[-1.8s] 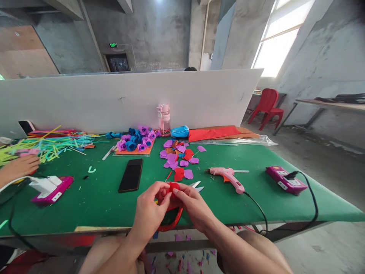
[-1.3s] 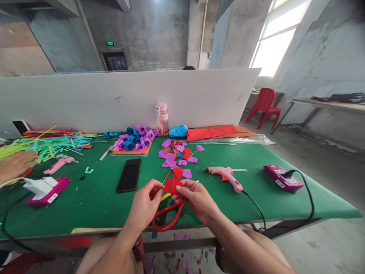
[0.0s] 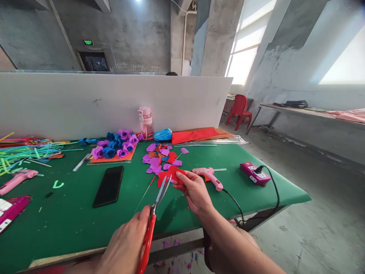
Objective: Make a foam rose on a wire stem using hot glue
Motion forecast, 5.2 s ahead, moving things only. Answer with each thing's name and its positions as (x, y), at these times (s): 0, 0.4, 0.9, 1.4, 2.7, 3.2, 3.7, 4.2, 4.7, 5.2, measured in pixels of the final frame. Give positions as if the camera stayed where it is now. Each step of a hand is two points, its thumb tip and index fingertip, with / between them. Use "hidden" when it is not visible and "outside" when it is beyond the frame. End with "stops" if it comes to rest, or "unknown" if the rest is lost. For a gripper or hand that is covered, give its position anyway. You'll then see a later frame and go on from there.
scissors with red and yellow handles: (153, 215) (154, 217) (153, 216) (153, 216) (154, 216) (150, 215) (101, 214) (58, 212) (107, 210) (157, 207)
red foam petal: (174, 174) (167, 178) (169, 180) (167, 180) (168, 180) (176, 181) (180, 176) (163, 182) (168, 179) (175, 179)
left hand: (142, 232)/(152, 219) (145, 235)/(154, 218) (144, 233)/(153, 222) (147, 234)/(154, 222) (149, 232)/(155, 224) (154, 226)/(153, 226) unknown
right hand: (177, 172)/(177, 174) (171, 178)/(174, 179) (168, 182)/(174, 179) (169, 181)/(175, 179) (170, 181)/(175, 179) (172, 180)/(175, 180) (176, 176)/(177, 178) (167, 181)/(167, 182) (173, 175)/(174, 176) (178, 176)/(178, 177)

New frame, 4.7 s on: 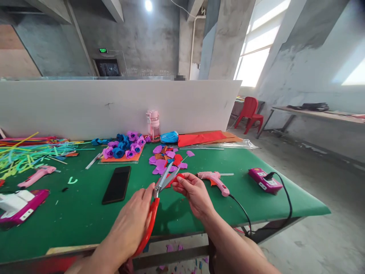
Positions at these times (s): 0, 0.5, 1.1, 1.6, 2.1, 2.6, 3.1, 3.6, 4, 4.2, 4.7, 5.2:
scissors with red and yellow handles: (118, 206) (162, 207) (161, 208) (161, 209) (161, 210) (161, 210) (160, 210) (160, 210) (152, 206) (114, 186) (144, 208) (159, 215)
red foam petal: (174, 180) (180, 181) (178, 182) (179, 181) (180, 180) (179, 182) (178, 182) (179, 182) (178, 183) (177, 182) (173, 186) (173, 190)
right hand: (179, 177)/(180, 178) (183, 178)/(183, 179) (180, 180)/(180, 181) (180, 179)/(180, 181) (181, 179)/(181, 180) (180, 180)/(180, 182) (178, 181)/(179, 184) (178, 181)/(178, 184) (179, 181)/(178, 181) (178, 185)/(177, 180) (173, 183)/(172, 185) (172, 186)/(171, 191)

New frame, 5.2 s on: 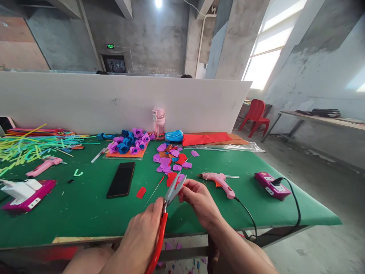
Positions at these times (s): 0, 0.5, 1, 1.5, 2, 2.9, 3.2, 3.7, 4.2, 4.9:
scissors with red and yellow handles: (164, 212) (163, 213) (163, 213) (140, 200) (89, 185) (82, 197) stops
red foam petal: (180, 188) (179, 187) (179, 187) (178, 186) (179, 188) (189, 178) (191, 179) (181, 186) (186, 177) (173, 182)
small red foam offcut: (141, 193) (141, 193) (141, 193) (141, 193) (141, 193) (144, 192) (146, 188) (151, 179) (154, 172) (154, 172)
wire stem with red tip: (155, 190) (155, 190) (155, 190) (155, 190) (155, 190) (155, 190) (155, 190) (155, 190) (159, 185) (163, 174)
left hand: (151, 221)/(162, 206) (151, 222)/(162, 207) (153, 223)/(162, 212) (152, 199)/(151, 193) (94, 188)/(83, 185) (142, 194)/(146, 194) (144, 186)/(147, 188) (163, 173)/(163, 172) (156, 185)/(154, 186) (172, 179)/(170, 179)
right hand: (179, 184)/(177, 189) (177, 186)/(176, 190) (178, 186)/(177, 190) (181, 181)/(180, 183) (180, 182)/(181, 187) (190, 174)/(190, 179) (194, 174)/(194, 179) (183, 180)/(182, 183) (189, 173)/(188, 176) (177, 184)/(177, 188)

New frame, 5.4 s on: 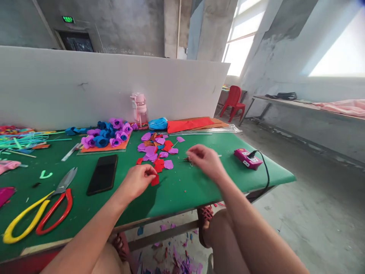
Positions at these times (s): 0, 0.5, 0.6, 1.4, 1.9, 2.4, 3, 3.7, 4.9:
red foam petal: (155, 180) (137, 164) (138, 165) (142, 171) (145, 174) (152, 179) (161, 186) (153, 188) (153, 189)
wire stem with red tip: (137, 156) (128, 152) (129, 154) (132, 162) (139, 162) (147, 166) hidden hidden hidden
pink hot glue gun: (205, 162) (205, 162) (205, 162) (205, 162) (205, 162) (205, 162) (199, 162) (180, 169) (167, 179)
left hand: (156, 177)/(156, 178) (138, 161)/(137, 162) (139, 161)/(138, 163) (143, 167)/(142, 168) (149, 171)/(147, 173) (156, 176)/(155, 178) (160, 183)/(159, 183) (150, 184)/(151, 185) (149, 185)/(151, 187)
right hand: (187, 156)/(188, 157) (175, 201)/(172, 182) (168, 230)/(164, 202) (139, 245)/(131, 226) (174, 210)/(165, 187) (190, 191)/(186, 193) (202, 165)/(207, 167) (181, 176)/(185, 182) (170, 187)/(178, 192)

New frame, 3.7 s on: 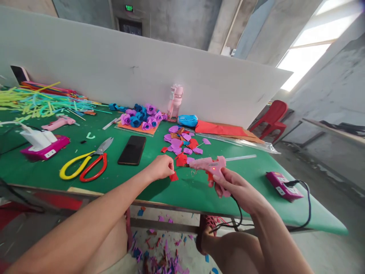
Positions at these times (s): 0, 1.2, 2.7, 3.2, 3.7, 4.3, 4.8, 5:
pink hot glue gun: (211, 167) (194, 173) (193, 173) (193, 173) (194, 172) stops
right hand: (213, 174)/(212, 182) (196, 181)/(202, 189) (195, 181)/(200, 187) (196, 181)/(197, 186) (198, 180)/(199, 186) (199, 179)/(204, 187) stops

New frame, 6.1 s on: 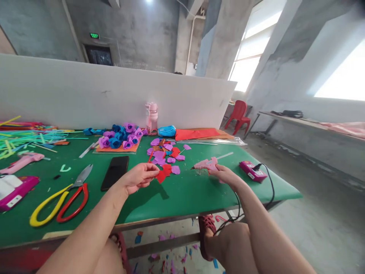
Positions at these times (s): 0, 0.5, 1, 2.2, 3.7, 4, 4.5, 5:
red foam petal: (161, 176) (168, 170) (180, 164) (181, 162) (180, 163) (179, 163) (179, 163) (174, 168)
wire stem with red tip: (149, 161) (160, 162) (163, 161) (173, 173) (172, 174) (171, 174) (171, 173) (167, 169)
left hand: (163, 172)/(158, 173) (167, 176)/(166, 178) (165, 167)/(166, 174) (178, 173)/(179, 181) (179, 174)/(178, 182) (179, 174)/(178, 182) (180, 174)/(180, 180) (169, 167)/(171, 170)
right hand: (209, 170)/(211, 173) (175, 174)/(171, 176) (182, 162)/(179, 165) (184, 161)/(180, 163) (184, 160)/(179, 163) (183, 161)/(180, 165) (177, 169)/(176, 162) (173, 173)/(173, 163)

